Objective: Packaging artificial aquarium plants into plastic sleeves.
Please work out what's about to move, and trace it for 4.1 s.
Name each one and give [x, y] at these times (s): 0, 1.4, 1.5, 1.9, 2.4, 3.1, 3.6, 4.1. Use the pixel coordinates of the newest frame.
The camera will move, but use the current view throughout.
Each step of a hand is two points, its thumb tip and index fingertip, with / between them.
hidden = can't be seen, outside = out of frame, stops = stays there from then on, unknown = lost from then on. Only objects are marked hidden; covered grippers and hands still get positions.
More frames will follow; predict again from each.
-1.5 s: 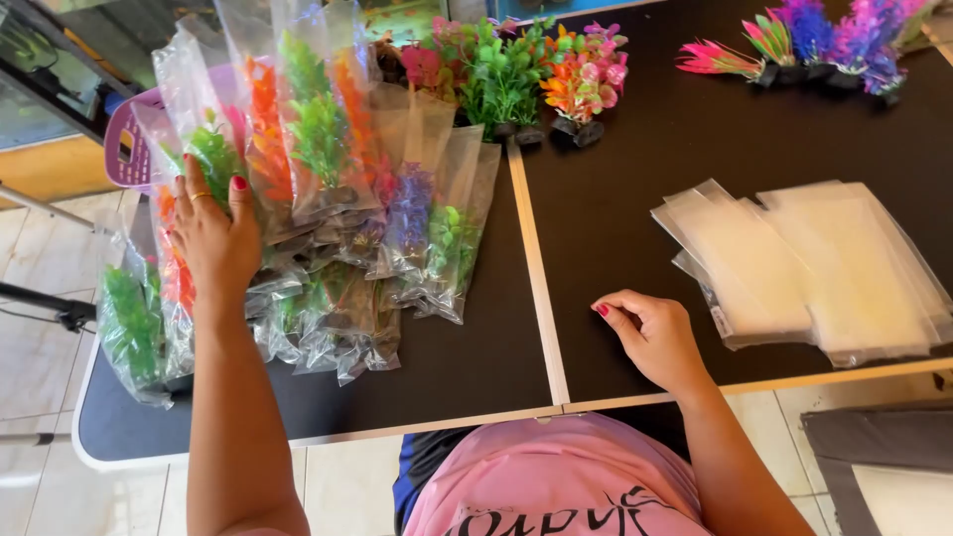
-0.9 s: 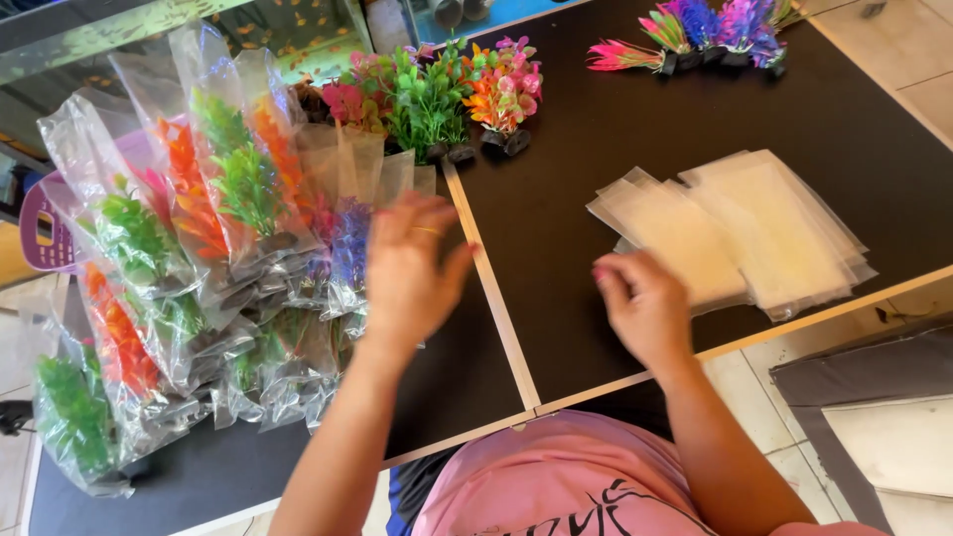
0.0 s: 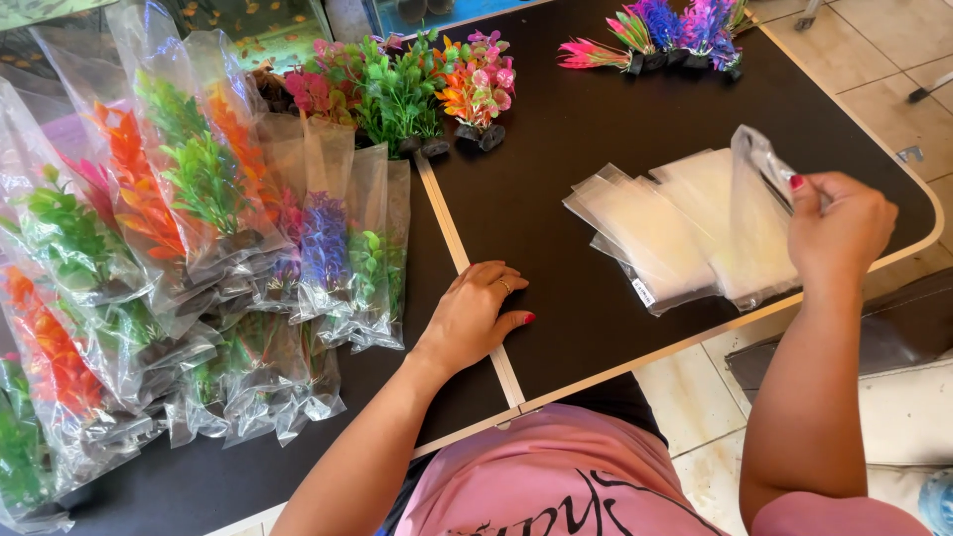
clear plastic sleeve: [762, 201] [446, 217] [433, 221] [404, 207] [409, 219] [478, 266] stops
left hand: [527, 316]/[524, 286] [382, 214]/[386, 207] [371, 214]/[362, 204] [310, 214]/[346, 209] [303, 217]/[322, 212] [472, 244]/[466, 251] [476, 242]/[472, 250] [488, 251]/[481, 253]
right hand: [803, 180]/[797, 187] [490, 215]/[494, 231] [498, 211]/[490, 221] [501, 213]/[493, 212] [508, 219]/[510, 223] [462, 268]/[451, 253] [480, 189]/[480, 187] [497, 170]/[494, 171]

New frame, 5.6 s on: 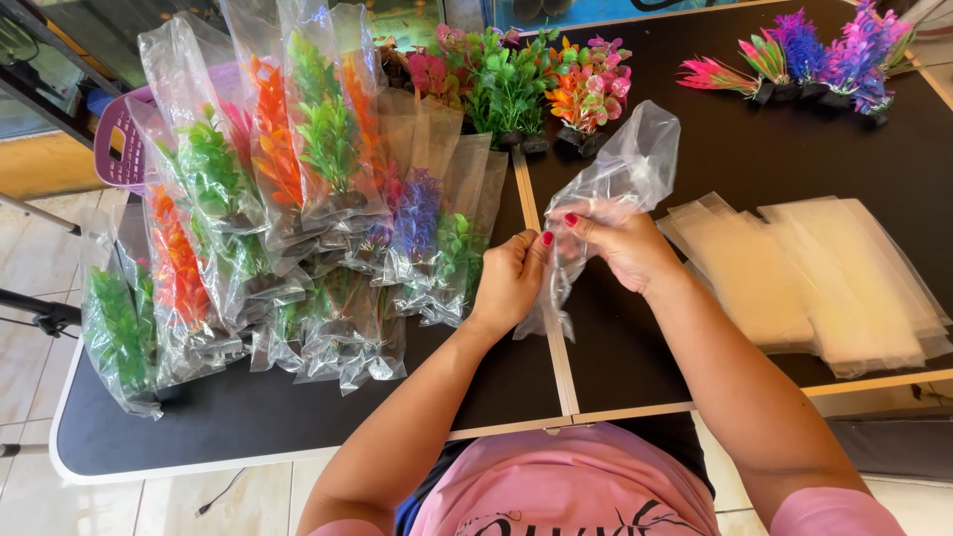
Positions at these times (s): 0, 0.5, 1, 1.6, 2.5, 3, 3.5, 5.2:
clear plastic sleeve: [593, 211] [608, 179] [611, 197] [568, 263] [545, 303] [549, 318] [560, 312] [543, 306]
orange artificial plant: [573, 98] [573, 98] [573, 98] [573, 98] [573, 98] [573, 98] [569, 89] outside
pink round-leaved artificial plant: [608, 83] [608, 83] [608, 83] [608, 83] [608, 83] [608, 83] [608, 83] [555, 75]
left hand: [546, 237]/[546, 264] [562, 251]/[554, 264] [572, 279]/[555, 276] [575, 262]/[558, 264] [569, 249]/[551, 255] [542, 229]/[543, 244] [541, 230]/[544, 244] [528, 226]/[530, 232]
right hand: [563, 217]/[554, 213] [619, 167]/[601, 176] [651, 156]/[638, 161] [587, 191]/[589, 153] [570, 197]/[575, 218] [599, 164]/[561, 189] [575, 144]/[601, 120] outside

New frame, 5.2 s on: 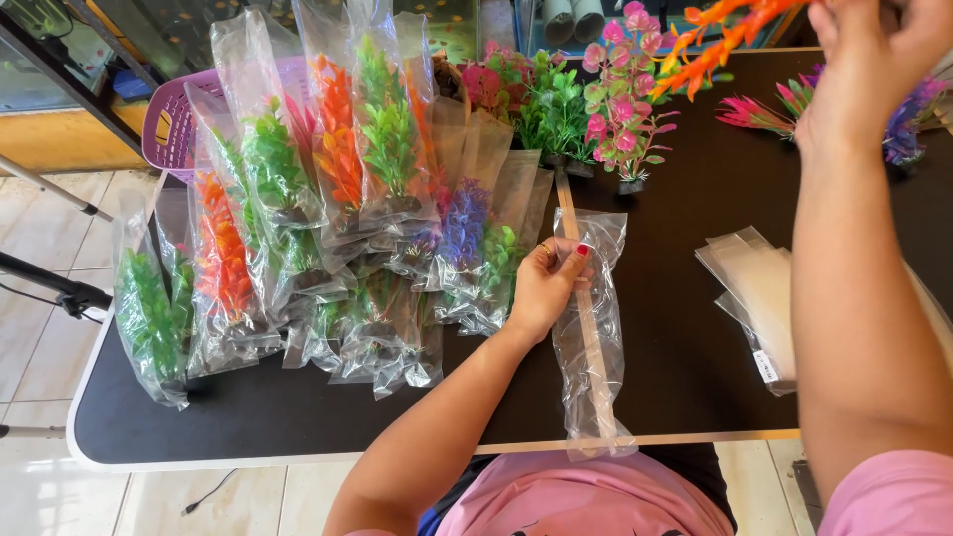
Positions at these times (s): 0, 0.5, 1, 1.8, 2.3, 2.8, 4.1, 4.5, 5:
clear plastic sleeve: [593, 331] [590, 333] [590, 331] [576, 330] [578, 333] [573, 339] [572, 351] [594, 358] [574, 360]
orange artificial plant: [737, 27] hidden hidden [727, 151] [761, 170] [732, 175] [611, 185] [586, 193] [580, 216]
pink round-leaved artificial plant: [627, 104] [638, 110] [648, 115] stops
left hand: [584, 250]/[585, 256] [581, 251]/[584, 254] [584, 253]/[585, 252] [589, 242]/[583, 241] [603, 255]/[580, 246] [605, 261]/[582, 250] [591, 239]/[580, 222] [574, 235]/[570, 235] [563, 231]/[562, 258]

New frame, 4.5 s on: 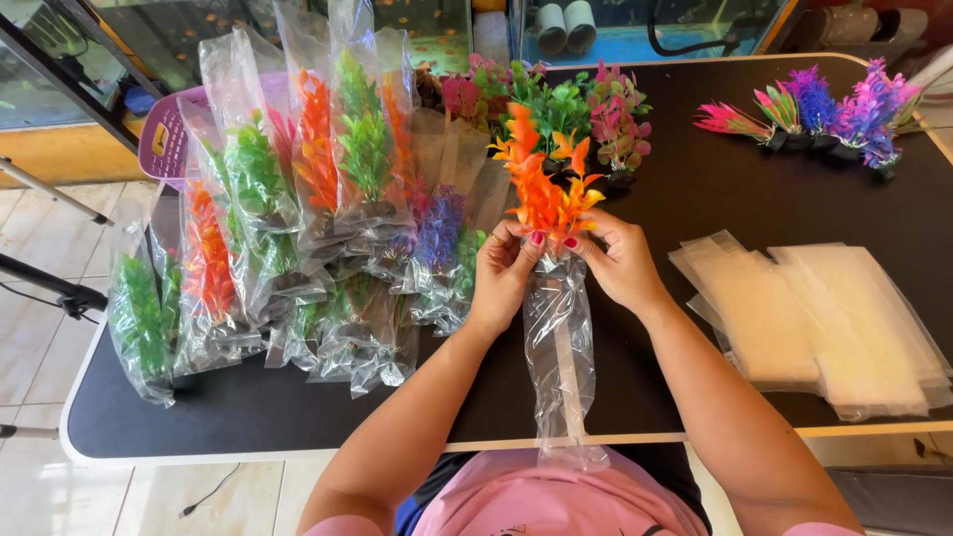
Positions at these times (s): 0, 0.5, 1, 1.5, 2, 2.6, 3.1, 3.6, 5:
clear plastic sleeve: [560, 350] [542, 353] [552, 351] [552, 349] [584, 348] [560, 338] [594, 322] [546, 331] [570, 337]
orange artificial plant: [548, 191] [544, 213] [547, 215] [557, 214] [564, 222] [551, 218] [560, 207] [557, 218] [564, 235]
left hand: [541, 231]/[538, 232] [530, 228]/[531, 254] [531, 231]/[535, 248] [537, 237]/[532, 244] [561, 248]/[551, 230] [541, 235]/[540, 235] [563, 250]/[555, 241] [541, 236]/[536, 234] [555, 238]/[544, 238]
right hand: [559, 236]/[562, 212] [573, 225]/[572, 228] [571, 236]/[575, 238] [597, 217]/[592, 235] [600, 210]/[594, 227] [576, 224]/[583, 229] [608, 215]/[604, 220] [590, 223]/[592, 230] [594, 209]/[598, 220]

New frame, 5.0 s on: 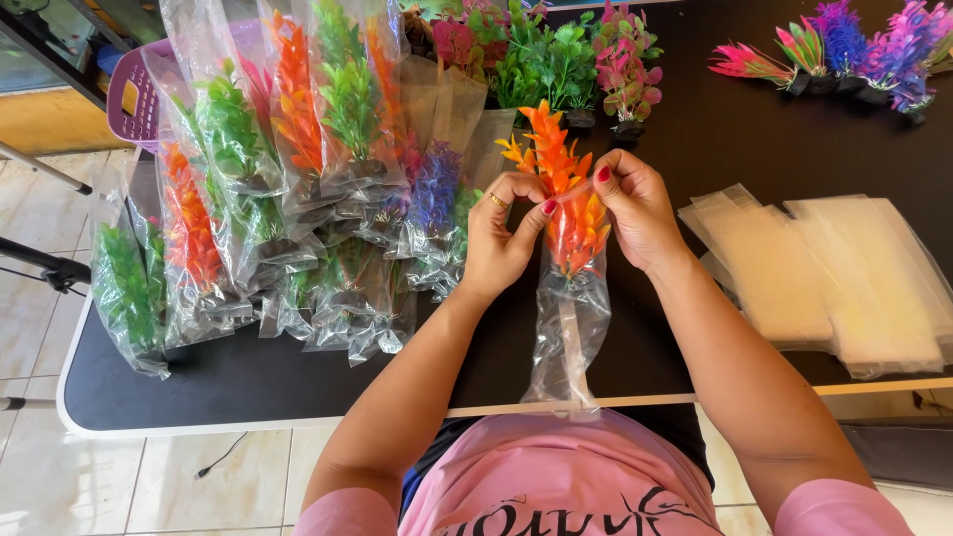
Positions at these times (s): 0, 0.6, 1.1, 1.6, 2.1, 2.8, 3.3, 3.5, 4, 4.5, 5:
clear plastic sleeve: [572, 305] [568, 304] [579, 295] [555, 303] [557, 299] [550, 308] [530, 300] [534, 292] [595, 234] [597, 243] [593, 199]
orange artificial plant: [566, 197] [572, 219] [575, 217] [566, 228] [569, 221] [559, 248] [545, 240] [549, 236] [623, 173] [622, 190] [611, 143]
left hand: [556, 201]/[544, 201] [554, 198]/[551, 189] [563, 208]/[552, 210] [533, 189]/[534, 196] [559, 208]/[547, 200] [536, 193]/[530, 198] [521, 186]/[524, 184] [519, 182]/[523, 166] [595, 276]/[586, 244] [582, 276]/[584, 240] [579, 243]/[566, 220]
right hand: [598, 168]/[602, 180] [591, 168]/[596, 180] [597, 165]/[597, 182] [597, 173]/[601, 188] [606, 167]/[608, 183] [591, 175]/[591, 191] [574, 209]/[573, 191] [581, 192]/[584, 187] [682, 128]/[686, 131] [691, 124]/[694, 115] [650, 81]/[661, 76]

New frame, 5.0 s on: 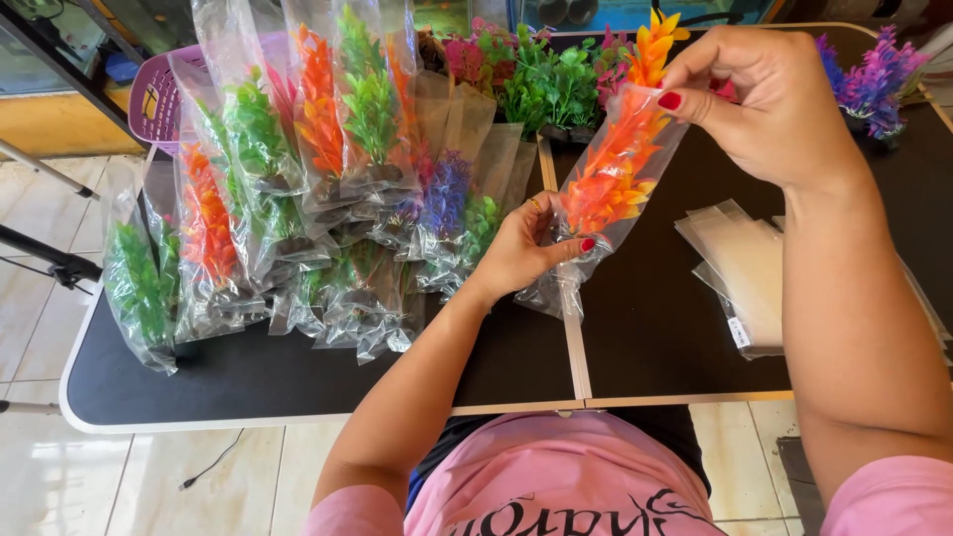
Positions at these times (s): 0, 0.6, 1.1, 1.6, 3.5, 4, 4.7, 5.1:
clear plastic sleeve: [603, 201] [610, 200] [618, 210] [613, 187] [694, 160] [690, 181] [681, 249] [671, 250]
orange artificial plant: [621, 149] [626, 145] [634, 153] [630, 157] [651, 201] [644, 218] [641, 260] [629, 265]
left hand: [588, 244]/[575, 222] [590, 252]/[587, 230] [593, 258]/[594, 233] [580, 232]/[569, 218] [611, 282]/[616, 259] [591, 301]/[608, 268] [565, 312]/[589, 289] [557, 308]/[561, 296]
right hand: [658, 92]/[668, 88] [666, 72]/[676, 68] [647, 100]/[660, 97] [677, 113]/[689, 111] unknown

